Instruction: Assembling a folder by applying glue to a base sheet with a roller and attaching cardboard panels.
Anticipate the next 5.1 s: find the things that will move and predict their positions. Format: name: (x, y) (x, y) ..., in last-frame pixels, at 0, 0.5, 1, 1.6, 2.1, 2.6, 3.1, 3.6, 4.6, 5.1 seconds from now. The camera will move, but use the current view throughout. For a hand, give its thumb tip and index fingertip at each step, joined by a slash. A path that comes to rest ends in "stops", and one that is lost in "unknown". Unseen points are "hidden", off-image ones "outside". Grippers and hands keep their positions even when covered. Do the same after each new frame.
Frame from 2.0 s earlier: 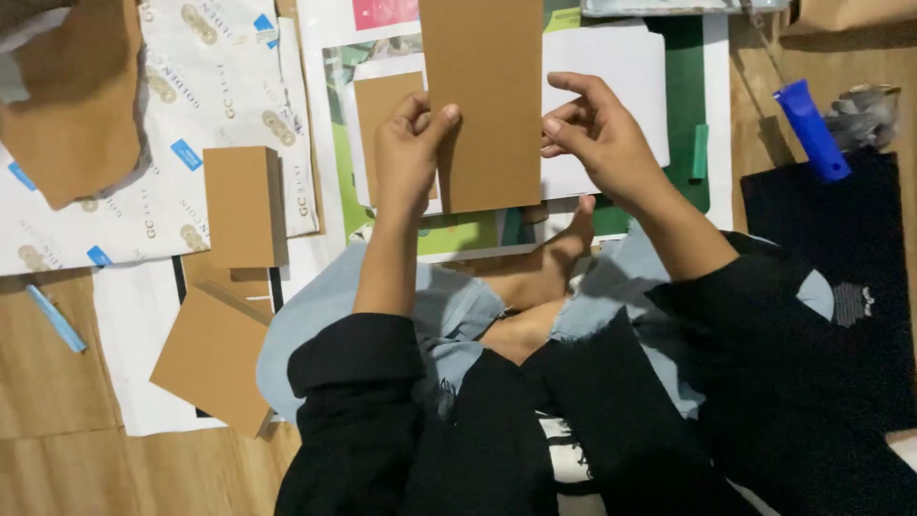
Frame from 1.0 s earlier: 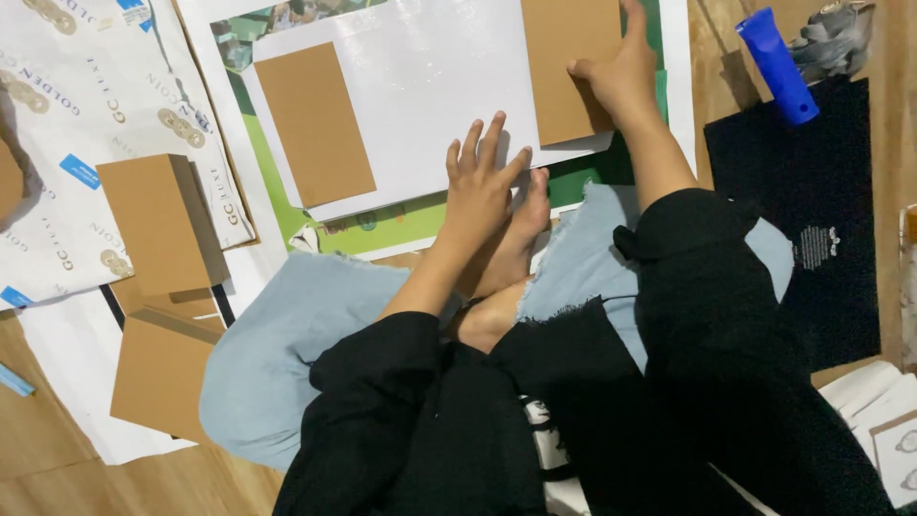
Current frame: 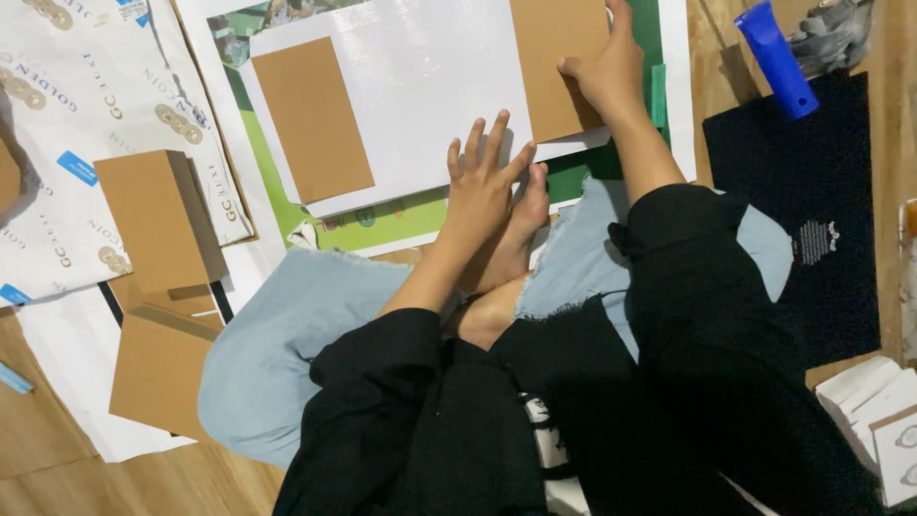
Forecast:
right hand: (563, 59)/(602, 5) (560, 58)/(596, 2) (559, 59)/(594, 1) (561, 60)/(603, 9) (559, 60)/(599, 22) (558, 58)/(597, 23) (557, 58)/(599, 22) (579, 38)/(606, 40) (584, 103)/(620, 64) (581, 100)/(615, 71)

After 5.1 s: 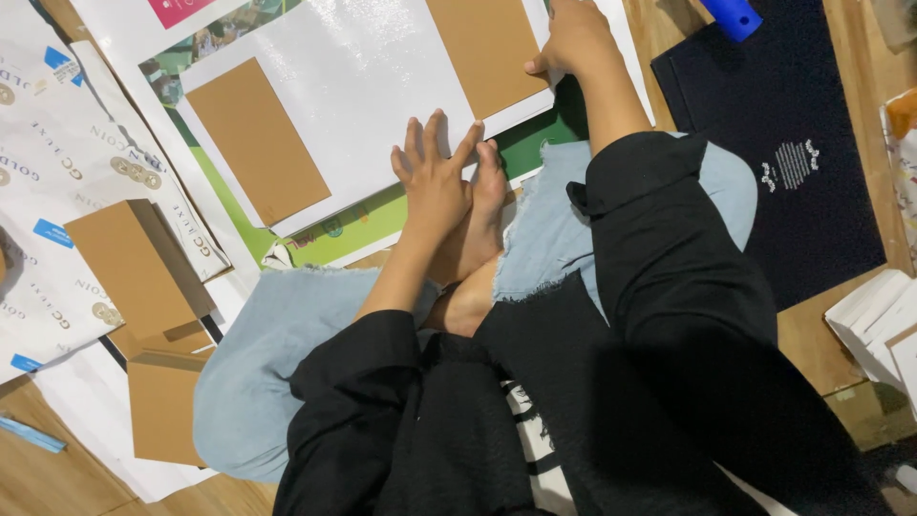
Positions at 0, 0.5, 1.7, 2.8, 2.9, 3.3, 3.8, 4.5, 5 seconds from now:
right hand: (524, 69)/(553, 32) (529, 72)/(549, 20) (529, 69)/(555, 41) (535, 70)/(556, 36) (535, 69)/(556, 38) (540, 72)/(562, 43) (537, 64)/(555, 26) (540, 63)/(547, 29) (531, 47)/(527, 35)

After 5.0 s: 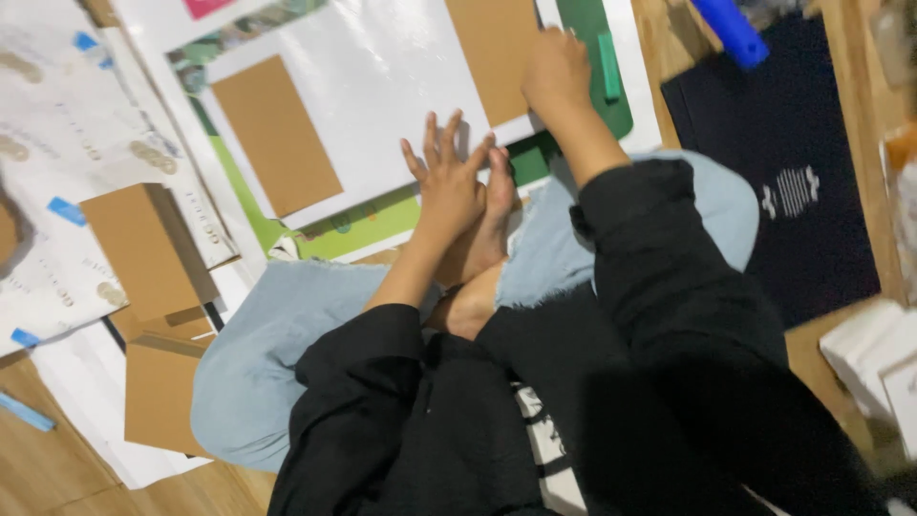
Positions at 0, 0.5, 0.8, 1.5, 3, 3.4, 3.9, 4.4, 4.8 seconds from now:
wide brown cardboard panel: (170, 396) (170, 396) (170, 396) (173, 403) (392, 119) (400, 85) (406, 72) stops
left hand: (490, 165)/(494, 137) (166, 171)/(100, 119) (190, 329)/(97, 358) (190, 356)/(141, 381) (229, 98)/(243, 71) (268, 119)/(271, 97) (319, 167)/(304, 121) (305, 155)/(314, 114) (307, 155)/(314, 116)
right hand: (548, 64)/(544, 52) (549, 93)/(577, 51) (553, 80)/(574, 49) (552, 86)/(574, 50) (447, 110)/(458, 84) (453, 75)/(470, 29) (455, 85)/(464, 16) (448, 83)/(454, 17) (447, 82)/(452, 19)

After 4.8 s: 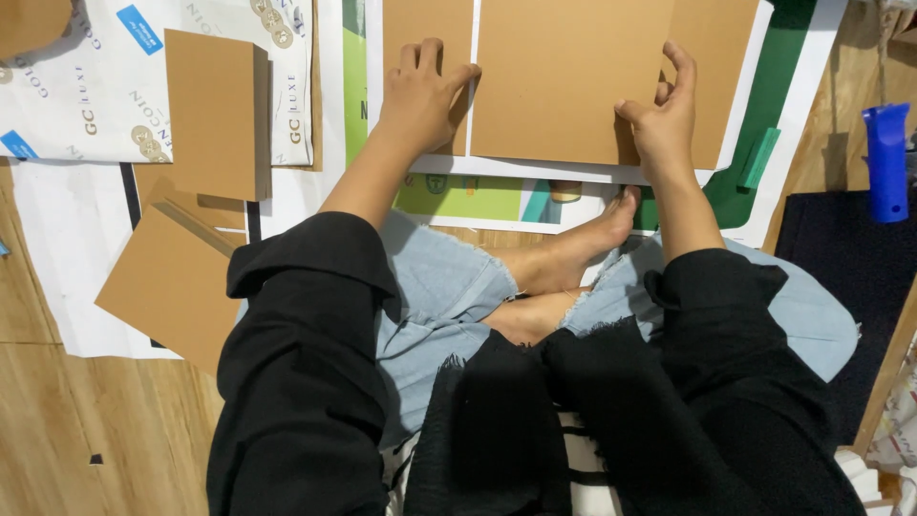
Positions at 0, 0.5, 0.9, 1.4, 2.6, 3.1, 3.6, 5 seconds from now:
left hand: (443, 105)/(472, 71) (454, 99)/(472, 72) (458, 94)/(471, 72) (449, 102)/(471, 71) (449, 107)/(477, 70) (446, 121)/(477, 69) (453, 113)/(481, 73) (474, 136)/(478, 72)
right hand: (623, 104)/(665, 48) (620, 105)/(663, 47) (618, 107)/(659, 48) (617, 105)/(661, 59) (615, 107)/(645, 76) (610, 105)/(645, 71) (621, 108)/(642, 74) (630, 147)/(672, 107)

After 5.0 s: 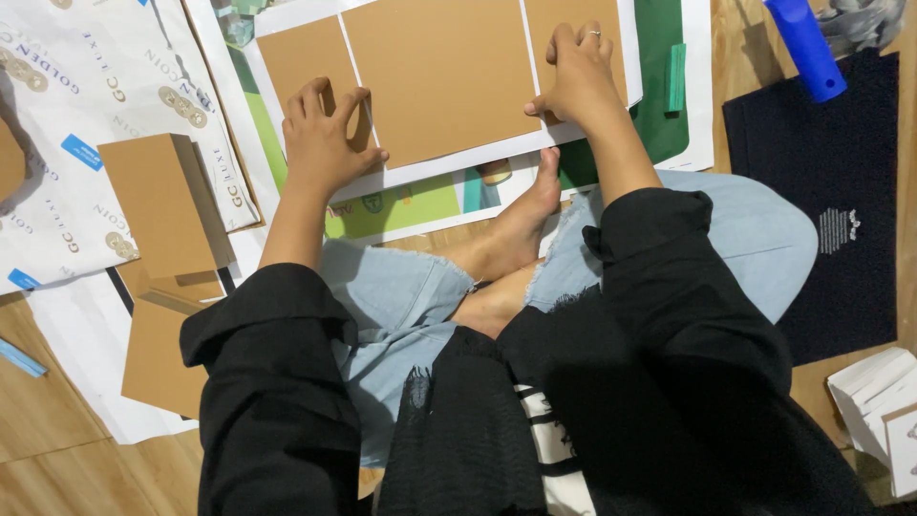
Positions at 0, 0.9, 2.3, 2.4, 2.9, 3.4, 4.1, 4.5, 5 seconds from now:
left hand: (382, 153)/(362, 95) (382, 154)/(364, 97) (403, 148)/(411, 91) (408, 145)/(413, 92) (439, 100)/(392, 34) (436, 101)/(386, 37) (310, 129)/(276, 121) (298, 135)/(275, 126) (296, 146)/(280, 136)
right hand: (533, 115)/(555, 64) (537, 114)/(556, 66) (472, 138)/(462, 99) (471, 139)/(462, 100) (480, 73)/(510, 3) (486, 76)/(513, 6) (615, 69)/(637, 40) (616, 73)/(636, 50) (621, 74)/(639, 45)

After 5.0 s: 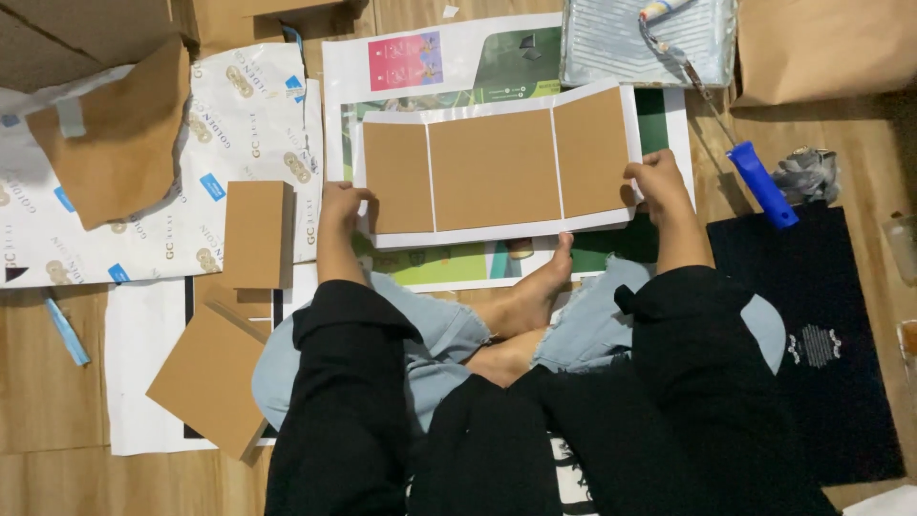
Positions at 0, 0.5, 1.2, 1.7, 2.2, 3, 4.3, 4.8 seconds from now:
narrow brown cardboard panel: (593, 152) (599, 139) (713, 96) (790, 160) hidden hidden hidden hidden
narrow brown cardboard panel: (398, 178) (392, 166) (357, 132) (383, 212) hidden hidden hidden hidden
wide brown cardboard panel: (494, 172) (494, 162) (525, 125) (566, 192) hidden hidden hidden hidden
white base sheet: (494, 172) (494, 163) (529, 126) (571, 192) hidden hidden hidden hidden
left hand: (373, 199)/(362, 191) (361, 202)/(349, 186) (316, 195)/(297, 181) (339, 281)/(323, 266) outside (374, 182)/(361, 150) (455, 242)/(467, 180) (468, 221)/(438, 160)
right hand: (628, 179)/(642, 164) (630, 190)/(644, 161) (759, 197)/(782, 144) (844, 271)/(865, 228) unknown

